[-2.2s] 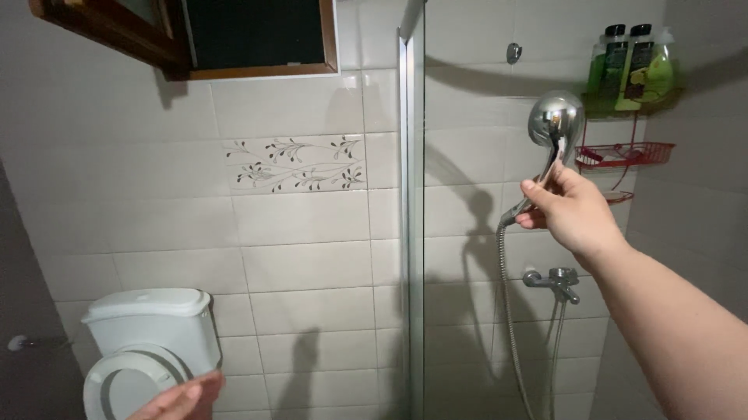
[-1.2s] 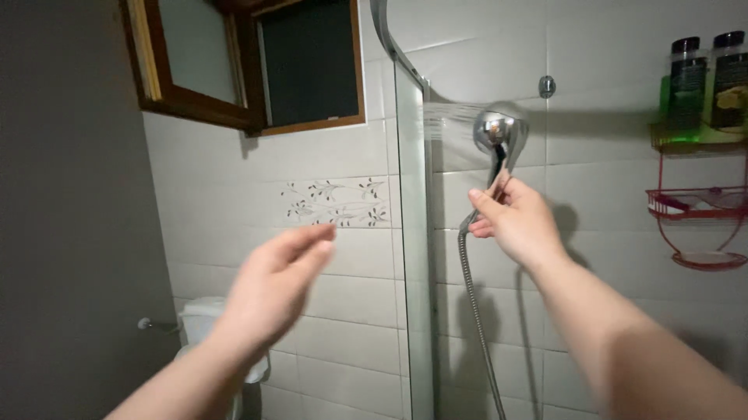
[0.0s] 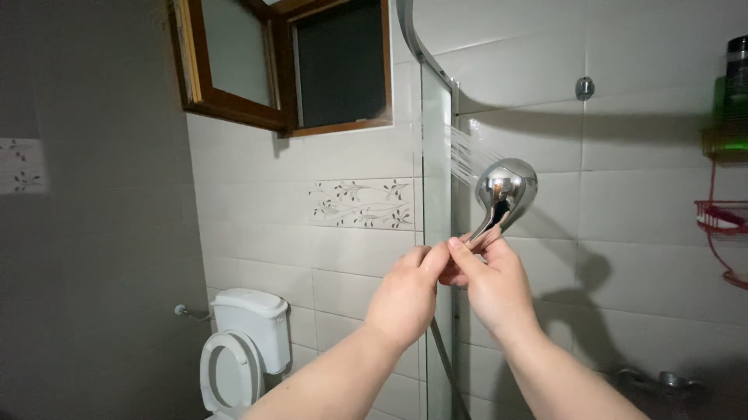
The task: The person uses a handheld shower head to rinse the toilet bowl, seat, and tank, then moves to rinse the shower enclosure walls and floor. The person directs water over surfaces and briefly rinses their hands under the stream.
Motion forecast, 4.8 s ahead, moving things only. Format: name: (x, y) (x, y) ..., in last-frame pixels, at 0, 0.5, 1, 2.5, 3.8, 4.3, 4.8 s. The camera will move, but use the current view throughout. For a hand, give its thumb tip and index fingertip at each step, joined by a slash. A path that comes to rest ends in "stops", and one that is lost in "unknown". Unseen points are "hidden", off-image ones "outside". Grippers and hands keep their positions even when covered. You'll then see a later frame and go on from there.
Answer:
chrome handheld shower head: (504, 196) (538, 198) (560, 170) (599, 209) (591, 264) (598, 266) (599, 279)
left hand: (429, 276)/(443, 259) (443, 270)/(465, 245) (457, 250)/(482, 228) (495, 309)/(525, 277) (511, 367)/(533, 332) (525, 375)/(542, 341) (536, 396)/(543, 364)
right hand: (453, 239)/(454, 246) (473, 232)/(476, 236) (493, 208)/(497, 212) (539, 252)/(546, 264) (543, 308)/(548, 317) (554, 313)/(557, 322) (557, 338)/(560, 337)

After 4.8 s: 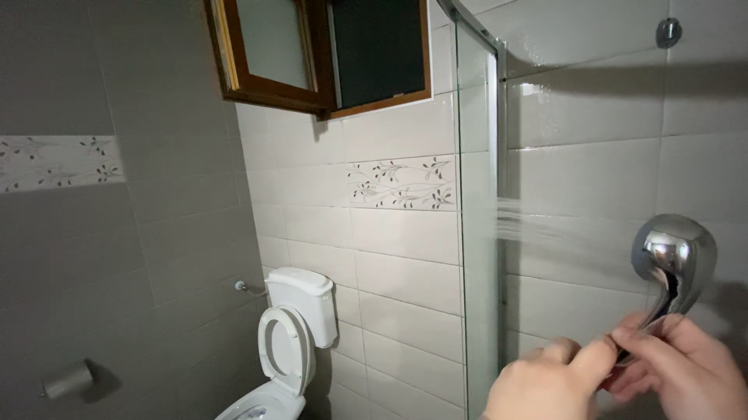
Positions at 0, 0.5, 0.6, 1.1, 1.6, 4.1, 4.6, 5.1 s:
chrome handheld shower head: (674, 266) (691, 263) (685, 264) (640, 285) (673, 309) outside outside outside
left hand: (586, 394)/(596, 360) (592, 388)/(615, 346) (589, 390)/(612, 351) (584, 409)/(588, 382) outside/(604, 388) outside outside outside
right hand: (618, 331)/(622, 330) (632, 314)/(634, 326) (632, 318)/(631, 326) (610, 352)/(609, 359) (618, 363)/(622, 372) outside outside outside

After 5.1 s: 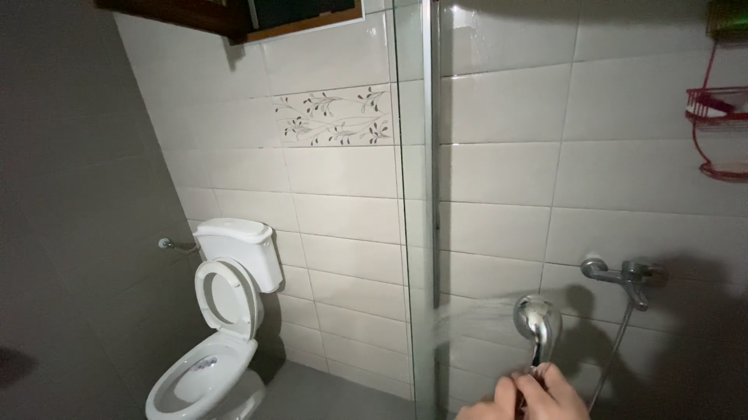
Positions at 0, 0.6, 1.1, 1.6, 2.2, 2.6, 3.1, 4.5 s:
chrome handheld shower head: (539, 327) (530, 336) (516, 346) (538, 315) (567, 221) (496, 151) (450, 147) (560, 136)
left hand: (525, 402)/(510, 380) outside/(502, 398) outside/(489, 412) (498, 407)/(497, 381) (510, 303)/(511, 282) (458, 229)/(460, 216) (417, 202)/(439, 184) (575, 183)/(555, 179)
right hand: (513, 398)/(512, 384) (510, 380)/(517, 397) (501, 394)/(503, 406) (506, 363)/(513, 378) (513, 276)/(513, 277) (456, 208)/(464, 216) (428, 199)/(439, 172) (563, 197)/(562, 182)

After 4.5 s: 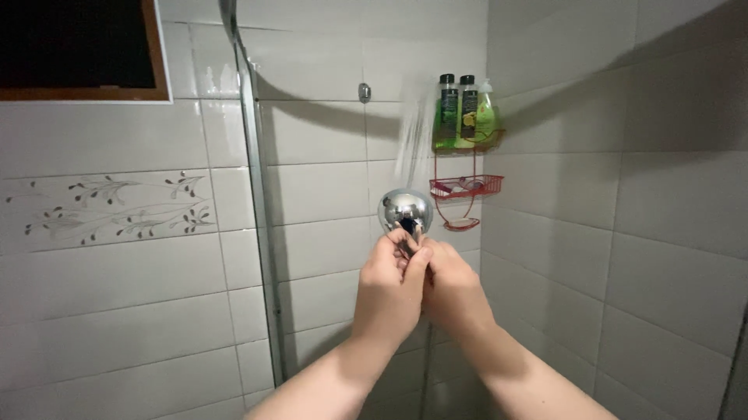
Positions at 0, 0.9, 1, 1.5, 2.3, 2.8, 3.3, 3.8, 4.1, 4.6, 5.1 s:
chrome handheld shower head: (406, 217) (418, 214) (418, 213) (459, 202) (405, 199) (433, 202) (400, 214) (415, 223) (427, 225) (402, 223) (452, 185)
left hand: (429, 249)/(413, 247) (448, 245)/(435, 246) (438, 245)/(434, 244) (486, 238)/(471, 235) (427, 231)/(416, 232) (451, 235)/(436, 232) (416, 245)/(402, 244) (434, 252)/(420, 251) (440, 258)/(432, 246) (420, 255)/(417, 253) (473, 217)/(457, 216)
right hand: (414, 259)/(410, 248) (429, 257)/(433, 256) (432, 253)/(428, 259) (470, 245)/(465, 244) (414, 242)/(420, 246) (439, 240)/(441, 253) (408, 256)/(417, 267) (425, 269)/(430, 274) (440, 270)/(443, 282) (418, 266)/(418, 277) (457, 226)/(456, 232)

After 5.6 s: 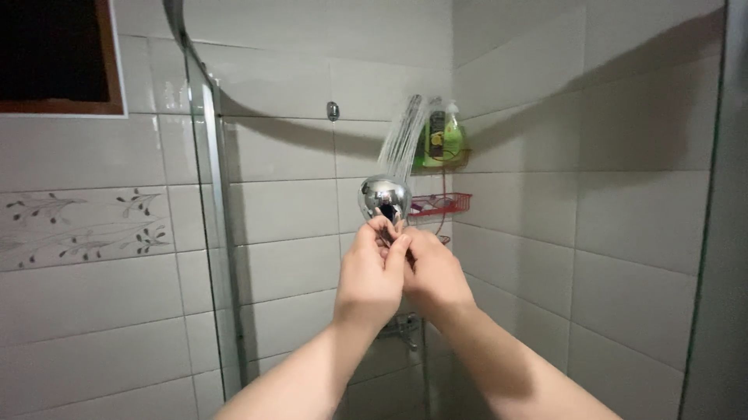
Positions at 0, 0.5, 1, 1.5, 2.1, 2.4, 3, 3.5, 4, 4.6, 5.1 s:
chrome handheld shower head: (385, 204) (361, 213) (425, 203) (460, 224) (441, 224) (393, 215) (368, 213) (395, 216) (438, 216) (361, 226) (375, 235)
left hand: (406, 238)/(397, 235) (386, 245)/(377, 246) (441, 235)/(428, 232) (485, 258)/(465, 252) (446, 255)/(438, 259) (399, 242)/(395, 248) (383, 234)/(377, 238) (410, 246)/(405, 245) (452, 248)/(443, 248) (374, 249)/(365, 251) (387, 260)/(378, 260)
right hand: (395, 244)/(395, 249) (370, 256)/(374, 260) (430, 243)/(426, 248) (459, 268)/(460, 270) (438, 274)/(444, 272) (399, 272)/(406, 255) (396, 299)/(401, 248) (446, 307)/(455, 254) (483, 313)/(492, 261) (474, 325)/(484, 275) (488, 333)/(495, 282)

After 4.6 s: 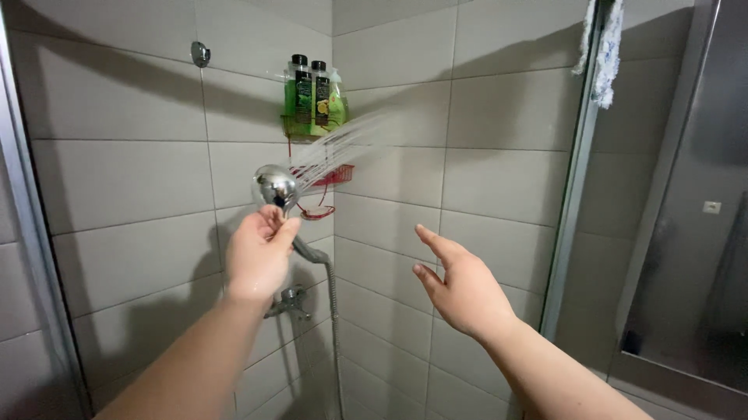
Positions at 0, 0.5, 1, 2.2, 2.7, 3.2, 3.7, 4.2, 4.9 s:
chrome handheld shower head: (277, 196) (288, 205) (359, 217) (249, 236) (292, 241) (342, 247) (317, 253) (248, 259) (323, 276)
left hand: (295, 220)/(282, 223) (306, 230)/(292, 232) (368, 246)/(356, 242) (257, 256)/(248, 254) (298, 268)/(292, 267) (348, 274)/(337, 282) (321, 281)/(317, 278) (259, 282)/(256, 275) (325, 306)/(325, 299)
right hand: (421, 275)/(419, 233) (433, 279)/(429, 237) (436, 285)/(431, 255) (420, 297)/(417, 274) (421, 301)/(416, 278) (433, 311)/(430, 289) (434, 315)/(430, 292) (436, 314)/(431, 292) (430, 357)/(424, 333)

